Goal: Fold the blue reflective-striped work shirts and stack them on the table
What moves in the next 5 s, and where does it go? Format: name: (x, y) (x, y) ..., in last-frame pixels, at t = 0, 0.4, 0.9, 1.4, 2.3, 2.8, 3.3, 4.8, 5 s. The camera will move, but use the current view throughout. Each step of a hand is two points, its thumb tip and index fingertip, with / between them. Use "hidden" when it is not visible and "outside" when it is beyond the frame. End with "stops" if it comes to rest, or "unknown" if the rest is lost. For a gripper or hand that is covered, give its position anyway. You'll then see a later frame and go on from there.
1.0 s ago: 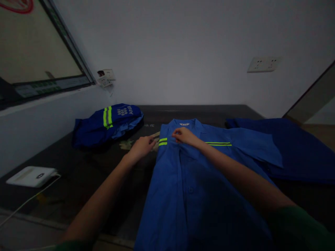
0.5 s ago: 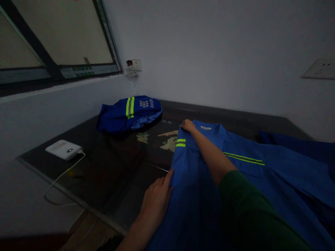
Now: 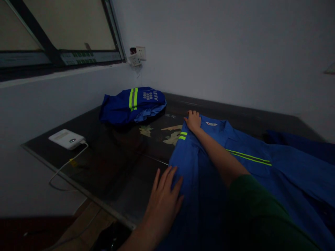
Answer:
light blue work shirt with reflective stripes: (225, 183) (227, 185) (222, 200) (217, 197) (221, 195) (222, 191) (226, 198) (217, 189) (218, 190)
left hand: (180, 191)/(183, 177) (199, 237)/(207, 208) outside/(137, 248) outside outside unknown
right hand: (185, 118)/(187, 114) (177, 128)/(181, 122) (173, 128)/(175, 129) (174, 128)/(178, 129) (197, 149)/(192, 142) (201, 145)/(196, 143) (205, 154)/(200, 143) (206, 150)/(202, 149) (203, 156)/(199, 152)

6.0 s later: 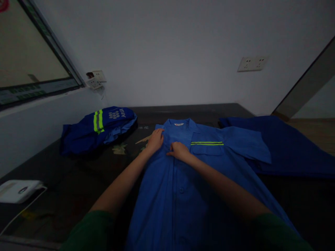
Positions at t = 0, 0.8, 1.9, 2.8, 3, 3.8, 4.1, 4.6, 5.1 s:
light blue work shirt with reflective stripes: (191, 178) (192, 181) (193, 186) (193, 194) (193, 189) (193, 194) (194, 199) (194, 190) (195, 196)
left hand: (162, 137)/(165, 132) (162, 133)/(164, 128) outside outside outside outside outside outside outside/(138, 246)
right hand: (168, 155)/(171, 151) (170, 153)/(172, 149) (169, 152)/(171, 150) (170, 152)/(170, 150) (170, 153)/(170, 151) (170, 152)/(170, 149) (169, 150)/(168, 147) (171, 155)/(171, 150) (166, 177)/(168, 167)

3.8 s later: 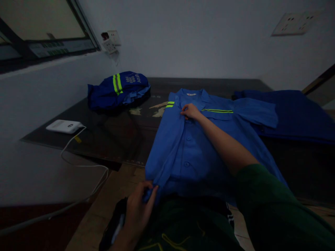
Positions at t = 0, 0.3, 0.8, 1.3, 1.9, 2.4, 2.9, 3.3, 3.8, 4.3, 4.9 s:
light blue work shirt with reflective stripes: (199, 139) (200, 140) (199, 139) (200, 144) (204, 138) (200, 144) (201, 146) stops
left hand: (155, 186)/(152, 190) (152, 204)/(158, 200) (163, 197)/(175, 193) (158, 182)/(152, 171) (161, 188)/(159, 183) unknown
right hand: (181, 114)/(181, 112) (181, 111)/(180, 109) (182, 116)/(182, 113) (177, 129)/(179, 122) (179, 133)/(181, 130) (181, 117)/(180, 115) (190, 123)/(188, 120) (190, 126)/(189, 127) (191, 124)/(190, 125) (188, 123)/(183, 123) (181, 121)/(179, 117)

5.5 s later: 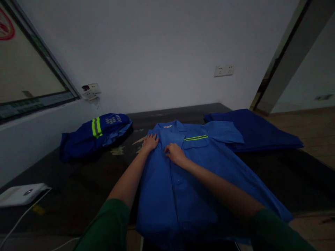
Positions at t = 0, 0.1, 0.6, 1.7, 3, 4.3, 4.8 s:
light blue work shirt with reflective stripes: (191, 178) (190, 178) (187, 177) (180, 168) (185, 173) (175, 170) (171, 174)
left hand: (158, 138)/(156, 134) (158, 137)/(156, 133) (151, 129)/(149, 131) (156, 129)/(152, 127) (220, 130)/(224, 127) (172, 125)/(172, 114) unknown
right hand: (167, 154)/(165, 153) (167, 155)/(165, 153) (167, 155)/(164, 154) (161, 143)/(159, 142) unknown

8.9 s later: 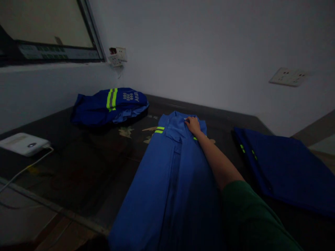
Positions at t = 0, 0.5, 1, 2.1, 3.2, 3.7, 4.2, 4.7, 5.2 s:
right hand: (187, 120)/(186, 120) (202, 122)/(199, 121) (198, 125)/(196, 121) (188, 146)/(186, 146) (183, 144)/(181, 143) (184, 142)/(181, 142) (181, 143)/(178, 142) (183, 142)/(180, 142) (188, 138)/(189, 131)

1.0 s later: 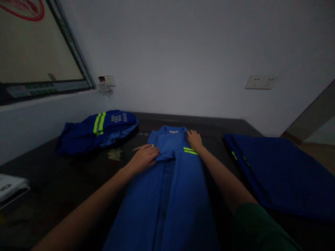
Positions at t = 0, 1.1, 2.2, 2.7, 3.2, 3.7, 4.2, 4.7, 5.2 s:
left hand: (154, 158)/(160, 156) (156, 137)/(157, 133) (163, 168)/(165, 169) (163, 168)/(165, 169) (163, 173)/(171, 171) (168, 175)/(172, 169) (171, 179)/(175, 166) (172, 183)/(175, 167) outside
right hand: (187, 137)/(186, 133) (177, 162)/(174, 162) (172, 160)/(170, 160) (173, 158)/(170, 158) (171, 159)/(168, 159) (173, 157)/(170, 158) (178, 153)/(178, 145) (179, 152)/(181, 144) outside/(197, 247)

